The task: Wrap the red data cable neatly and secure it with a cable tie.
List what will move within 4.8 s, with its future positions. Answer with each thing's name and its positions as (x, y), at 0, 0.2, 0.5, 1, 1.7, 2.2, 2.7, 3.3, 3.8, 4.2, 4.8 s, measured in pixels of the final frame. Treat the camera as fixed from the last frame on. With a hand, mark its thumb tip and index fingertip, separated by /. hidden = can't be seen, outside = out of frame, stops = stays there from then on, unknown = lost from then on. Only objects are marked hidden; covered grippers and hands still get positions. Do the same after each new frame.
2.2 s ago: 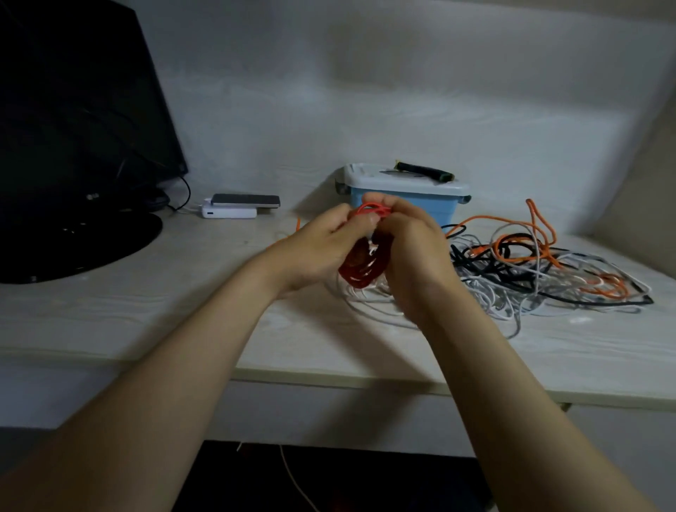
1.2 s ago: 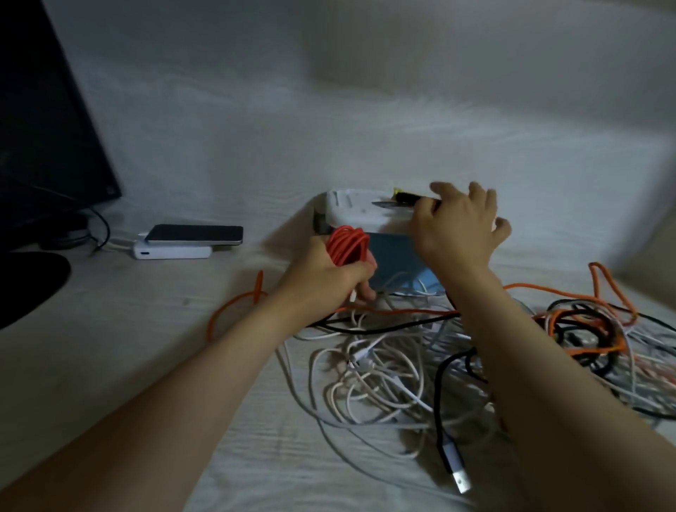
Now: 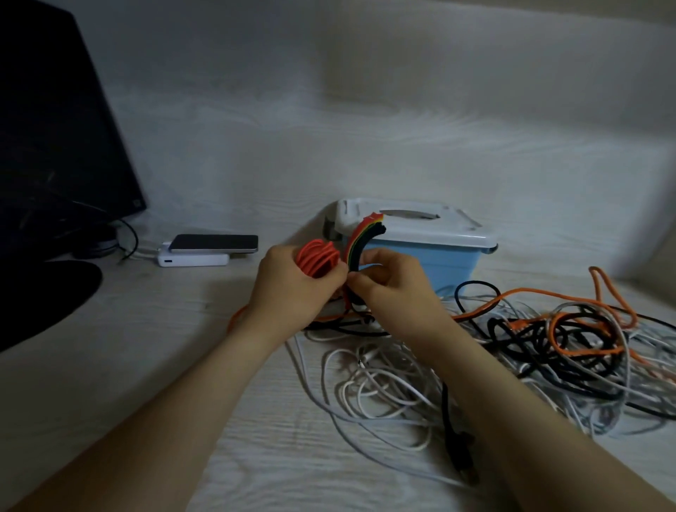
red data cable: (318, 261) (317, 263) (313, 258) (312, 256) (319, 265) (280, 244) (234, 256) (365, 277) (358, 293) (336, 262) (350, 300)
bunch of multicolored cable ties: (358, 245) (358, 249) (360, 260) (353, 286) (349, 293) (328, 275) (286, 275) (275, 281) stops
red cable tie: hidden hidden hidden hidden (353, 301) (337, 285) (361, 290) (369, 272) (389, 266) (410, 220) (367, 301)
left hand: (343, 261)/(330, 280) (341, 265)/(327, 286) (344, 261)/(335, 268) (346, 258)/(343, 262) (365, 262)/(361, 244) (313, 227)/(310, 229) (253, 239)/(252, 245) (369, 324)/(385, 307) (378, 326)/(372, 320) (362, 281)/(350, 292) (390, 343)/(390, 281)
right hand: (352, 275)/(347, 269) (354, 284)/(353, 282) (350, 287)/(354, 288) (358, 273)/(372, 305) (368, 243)/(365, 237) (391, 233)/(392, 237) (389, 236)/(389, 238) (336, 256)/(357, 253) (369, 246)/(374, 269) (409, 217)/(387, 225) (346, 259)/(324, 256)

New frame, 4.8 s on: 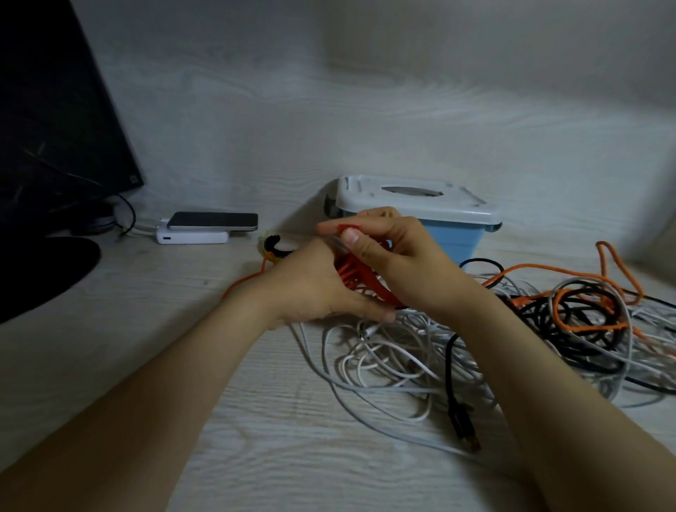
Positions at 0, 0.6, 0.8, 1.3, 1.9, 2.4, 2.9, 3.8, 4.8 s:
red data cable: (351, 274) (355, 262) (357, 286) (349, 216) (367, 241) (383, 259) (384, 270) (372, 271) (361, 273)
red cable tie: (369, 274) (370, 287) (371, 275) (335, 228) (348, 253) (360, 263) (382, 242) (368, 254) (358, 263)
left hand: (391, 316)/(392, 256) (393, 267)/(380, 277) (388, 251)/(377, 282) (353, 203)/(351, 243) (351, 206)/(349, 248) (374, 228)/(362, 261) (387, 237)/(382, 247) (378, 230)/(381, 230) (360, 224)/(361, 227)
right hand: (348, 232)/(324, 229) (352, 233)/(339, 231) (360, 213)/(355, 245) (382, 216)/(367, 248) (361, 258)/(349, 258) (387, 257)/(364, 253) (377, 239)/(378, 234) (377, 233)/(367, 241) (365, 236)/(358, 249)

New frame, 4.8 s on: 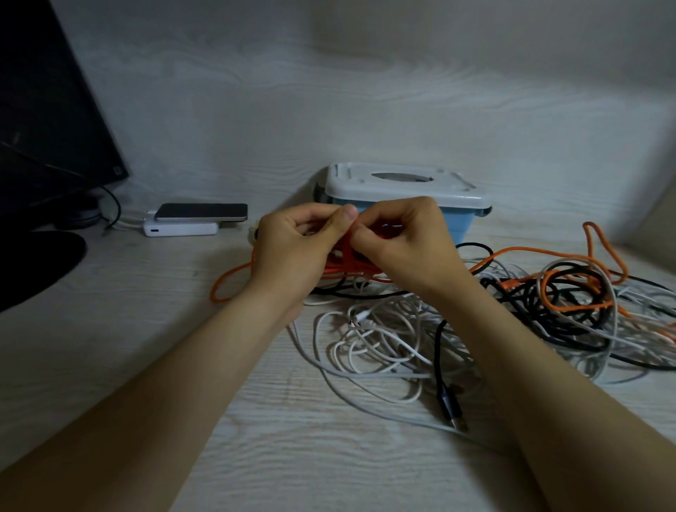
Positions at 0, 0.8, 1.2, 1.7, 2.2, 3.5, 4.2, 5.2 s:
red data cable: (351, 260) (358, 257) (371, 254) (359, 243) (354, 250) (356, 204) (354, 203) (313, 132)
red cable tie: (348, 249) (349, 247) (354, 248) (347, 221) hidden (367, 219) (372, 207) hidden
left hand: (349, 210)/(350, 213) (344, 223)/(348, 221) (346, 224)/(352, 219) (334, 196)/(342, 202) (333, 204)/(339, 204) (351, 201)/(353, 236) (357, 196)/(367, 200) (314, 141)/(302, 147)
right hand: (354, 222)/(347, 236) (356, 222)/(350, 235) (360, 216)/(353, 233) (367, 225)/(359, 233) (342, 211)/(338, 235) (377, 207)/(370, 240) (385, 188)/(362, 216) (482, 170)/(487, 182)

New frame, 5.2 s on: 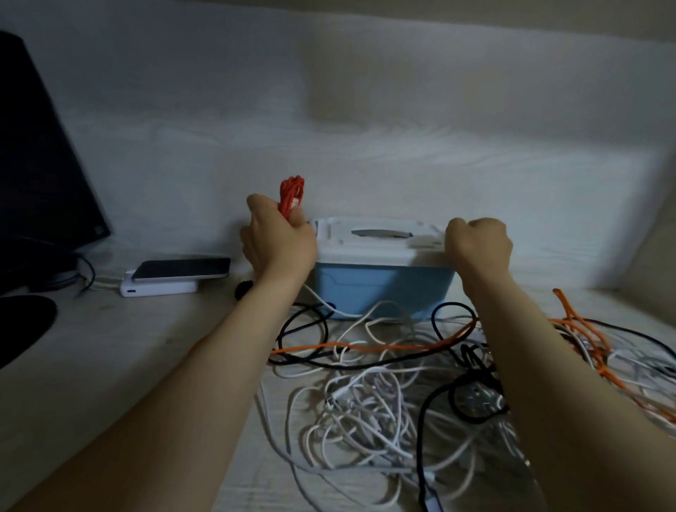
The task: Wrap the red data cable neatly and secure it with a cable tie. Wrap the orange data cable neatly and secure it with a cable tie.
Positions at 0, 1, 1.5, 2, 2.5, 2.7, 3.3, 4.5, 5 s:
red data cable: (290, 197) (329, 190) (382, 232) hidden hidden hidden hidden hidden hidden
white plastic box lid: (381, 240) (401, 182) (467, 191) (483, 187) (492, 213) (491, 219) (484, 214) (438, 244) (459, 274)
blue plastic storage box: (380, 288) (380, 288) (380, 288) (395, 275) (366, 273) (361, 270) stops
left hand: (291, 206)/(280, 211) (326, 207)/(326, 202) (351, 236)/(363, 228) (407, 260)/(382, 259) (379, 249)/(348, 261) (393, 256)/(393, 241) (400, 257)/(408, 253) (402, 255)/(402, 255) (362, 233)/(376, 232)
right hand: (460, 230)/(465, 242) (479, 184)/(493, 179) (546, 213)/(539, 219) (530, 233)/(546, 220) (508, 246)/(542, 262) (504, 235)/(549, 262) (495, 206)/(546, 200) (441, 292)/(460, 262) (406, 257)/(416, 216)

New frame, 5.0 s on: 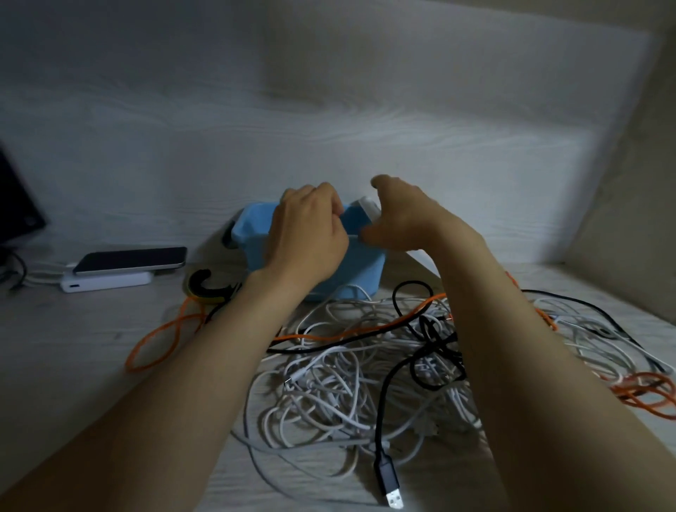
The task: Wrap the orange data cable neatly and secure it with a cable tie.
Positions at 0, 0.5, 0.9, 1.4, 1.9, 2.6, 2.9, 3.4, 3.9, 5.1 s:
blue plastic storage box: (315, 251) (258, 276) stops
orange data cable: (537, 315) (537, 315) (537, 315) (339, 218) (264, 250) (273, 277) (286, 210) (278, 246) (254, 245) (318, 266)
left hand: (319, 214)/(334, 213) (240, 286)/(266, 296) (251, 284)/(261, 266) (223, 254)/(222, 260) (229, 242)/(255, 237) (261, 273)/(264, 246) (250, 235)/(255, 266) (217, 209)/(247, 215) (245, 229)/(279, 241) (309, 293)/(317, 321)
right hand: (365, 237)/(374, 197) (308, 302)/(294, 309) (280, 315)/(285, 320) (416, 225)/(400, 225) (323, 280)/(309, 260) (296, 264)/(304, 272) (342, 224)/(345, 229) (294, 315)/(293, 266) (297, 242)/(317, 273) (368, 208)/(346, 253)

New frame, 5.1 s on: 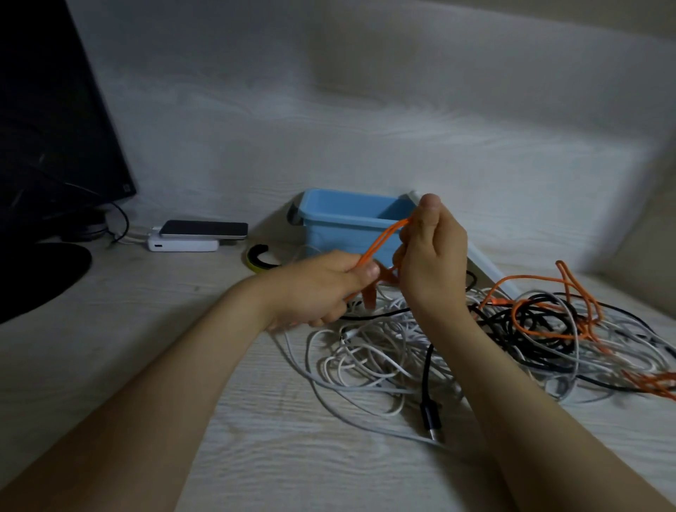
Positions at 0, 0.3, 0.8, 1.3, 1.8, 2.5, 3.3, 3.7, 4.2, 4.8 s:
orange data cable: (380, 241) (391, 231) (385, 221) (374, 222) (347, 238) (277, 258) (330, 271) (331, 247) (328, 229) (280, 222)
left hand: (372, 262)/(376, 287) (377, 238)/(395, 259) (376, 242)/(382, 252) (371, 256)/(384, 263) (374, 241)/(389, 254) (248, 238)/(245, 236) (349, 311)/(382, 284) (379, 250)/(376, 262) (369, 233)/(369, 247) (276, 204)/(286, 207)
right hand: (434, 192)/(409, 229) (442, 189)/(414, 223) (428, 191)/(413, 218) (406, 203)/(390, 208) (374, 217)/(357, 204) (390, 245)/(392, 251) (371, 217)/(368, 235) (395, 218)/(357, 215) (381, 198)/(369, 182) (398, 250)/(388, 239)

